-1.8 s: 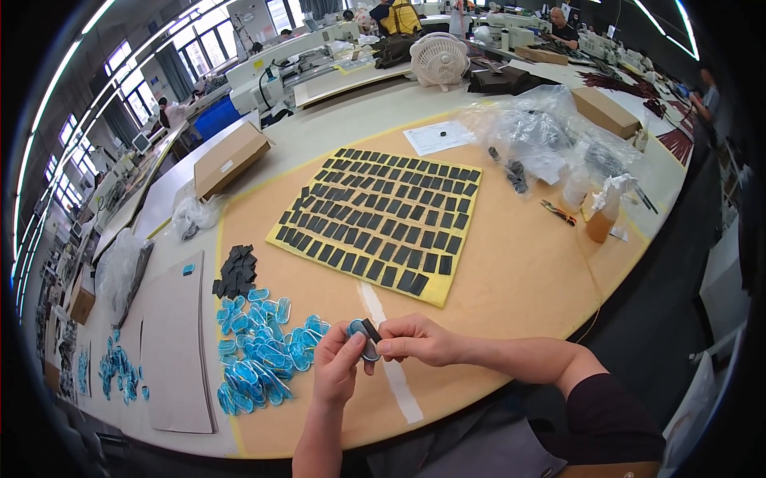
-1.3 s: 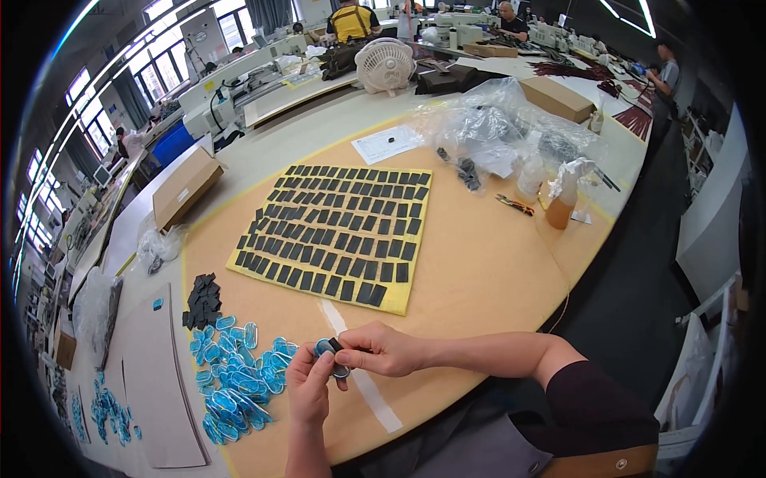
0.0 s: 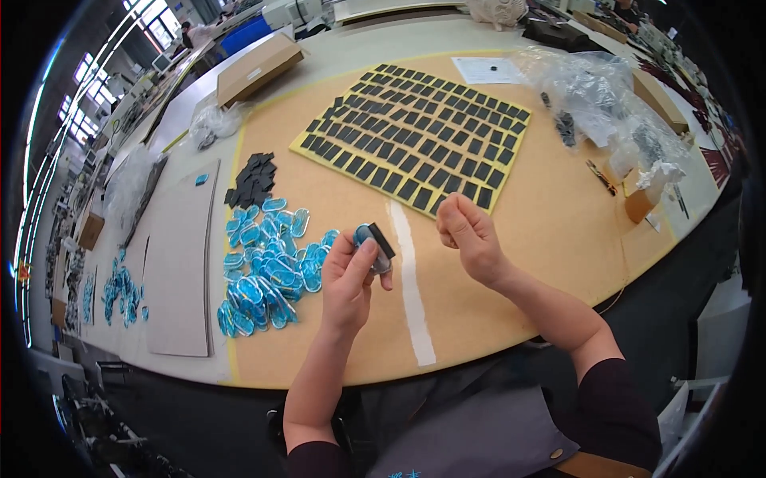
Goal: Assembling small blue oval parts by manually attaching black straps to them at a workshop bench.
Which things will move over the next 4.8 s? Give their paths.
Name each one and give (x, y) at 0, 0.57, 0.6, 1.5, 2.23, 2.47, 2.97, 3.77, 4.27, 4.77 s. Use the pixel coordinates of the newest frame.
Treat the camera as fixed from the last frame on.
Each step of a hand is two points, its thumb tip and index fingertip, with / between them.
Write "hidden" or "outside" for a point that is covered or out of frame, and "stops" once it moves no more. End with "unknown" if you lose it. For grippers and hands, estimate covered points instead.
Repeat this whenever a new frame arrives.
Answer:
blue oval buckle with black strap attached: (375, 246) (388, 256) (388, 259) (384, 371) (233, 369) (217, 368) (216, 335) (193, 206) stops
left hand: (367, 244)/(373, 245) (413, 255)/(406, 245) (411, 257)/(405, 249) (382, 371)/(383, 358) (240, 370)/(235, 361) (227, 372)/(215, 367) (222, 338)/(208, 335) (185, 203)/(179, 209) (276, 204)/(276, 196) (344, 237)/(341, 235)
right hand: (442, 214)/(440, 230) (428, 239)/(431, 244) (426, 241)/(430, 245) (409, 341)/(414, 344) (416, 344)/(424, 347) (416, 350)/(423, 351) (424, 354)/(431, 354) (452, 336)/(461, 337) (444, 335)/(448, 337) (436, 332)/(440, 334)

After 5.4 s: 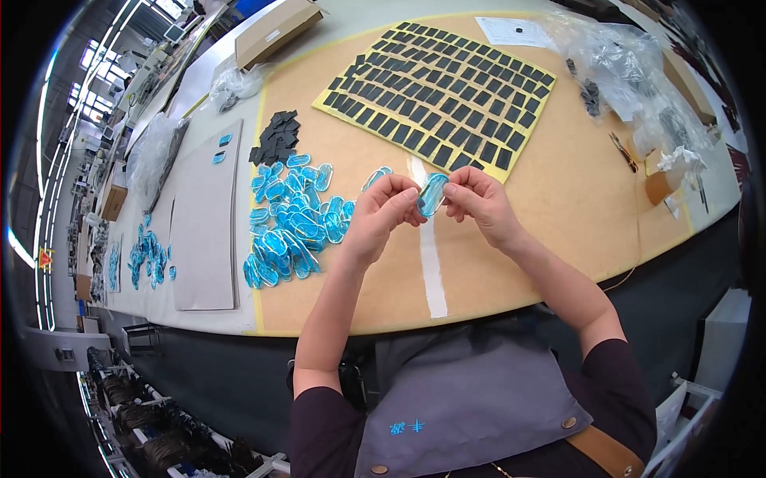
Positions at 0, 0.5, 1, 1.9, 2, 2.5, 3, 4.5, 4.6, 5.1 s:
blue oval buckle: (432, 195) (434, 205) (435, 208) (438, 210) (438, 211) (429, 200) (432, 203) (430, 209) stops
left hand: (410, 190)/(418, 189) (421, 206)/(422, 202) (421, 213)/(418, 211) (426, 219)/(424, 208) (426, 220)/(426, 208) (421, 205)/(425, 203) (406, 197)/(424, 197) (415, 211)/(426, 203) (420, 218)/(430, 209) (410, 212)/(419, 209)
right hand: (450, 187)/(448, 189) (448, 194)/(448, 191) (452, 202)/(451, 198) (454, 207)/(455, 201) (454, 207)/(455, 202) (453, 194)/(448, 196) (449, 207)/(447, 206) (450, 207)/(448, 207) (449, 207)/(447, 209) (475, 171)/(474, 161)

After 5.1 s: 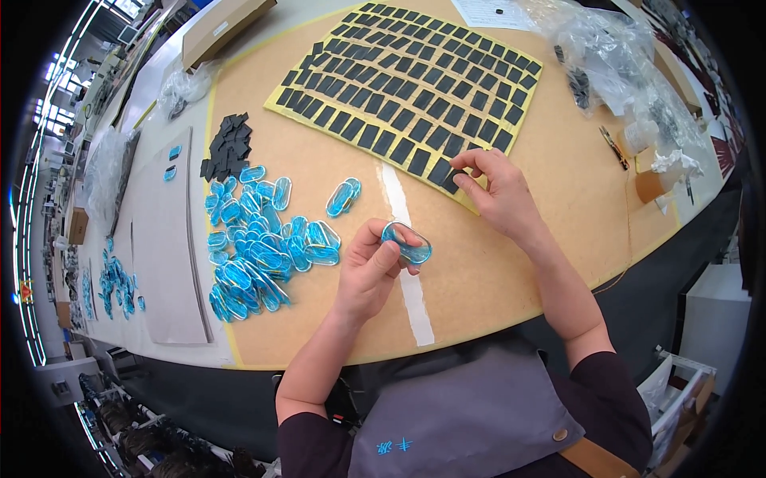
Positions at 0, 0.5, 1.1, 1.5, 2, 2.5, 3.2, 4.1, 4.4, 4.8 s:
blue oval buckle: (407, 243) (403, 233) (401, 236) (405, 256) (399, 247) (415, 245) (424, 257) (419, 252) (426, 261) (438, 282)
black rectangular strap: (455, 179) (463, 193) (457, 202) (449, 239) (455, 239) (444, 242) (429, 253) (421, 249) (426, 256) (443, 278)
left hand: (389, 245)/(399, 238) (388, 229)/(399, 229) (400, 240)/(398, 232) (414, 264)/(408, 253) (406, 255)/(403, 242) (415, 252)/(419, 237) (422, 257)/(434, 224) (418, 257)/(421, 220) (426, 265)/(423, 233) (433, 293)/(438, 277)
right hand: (460, 182)/(459, 170) (468, 198)/(473, 179) (463, 209)/(464, 199) (457, 242)/(467, 239) (454, 247)/(451, 242) (454, 244)/(456, 230) (446, 261)/(444, 262) (435, 248)/(435, 259) (437, 263)/(437, 262) (453, 286)/(458, 283)

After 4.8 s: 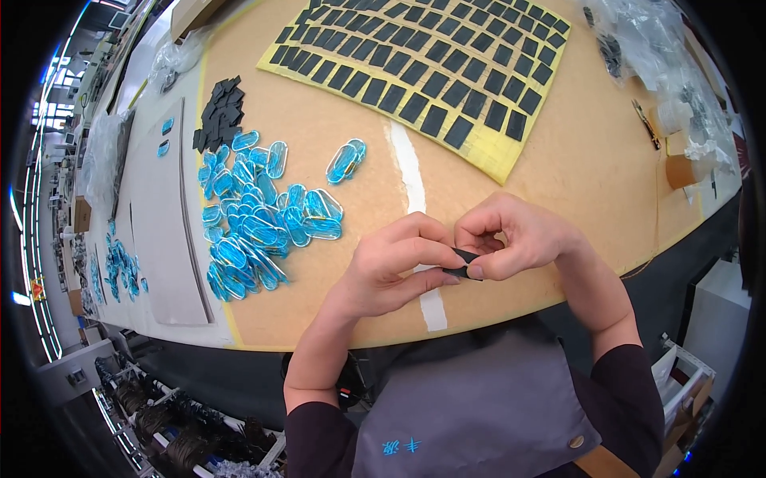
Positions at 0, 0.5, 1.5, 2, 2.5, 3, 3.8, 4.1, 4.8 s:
blue oval buckle: (455, 265) (430, 236) (433, 234) (432, 237) (427, 230) (431, 230) (431, 239) stops
black rectangular strap: (461, 262) (433, 230) (438, 222) (437, 222) (434, 210) (432, 212) (436, 218) stops
left hand: (448, 278)/(455, 261) (431, 250)/(411, 245) (426, 243)/(418, 229) (427, 235)/(419, 229) (426, 231)/(416, 216) (419, 226)/(413, 215) (428, 230)/(420, 224) (429, 233)/(419, 225) (433, 236)/(420, 229)
right hand: (472, 272)/(477, 268) (469, 232)/(458, 205) (450, 232)/(443, 216) (451, 227)/(447, 222) (451, 222)/(440, 207) (450, 225)/(439, 207) (451, 225)/(446, 220) (451, 225)/(446, 220) unknown

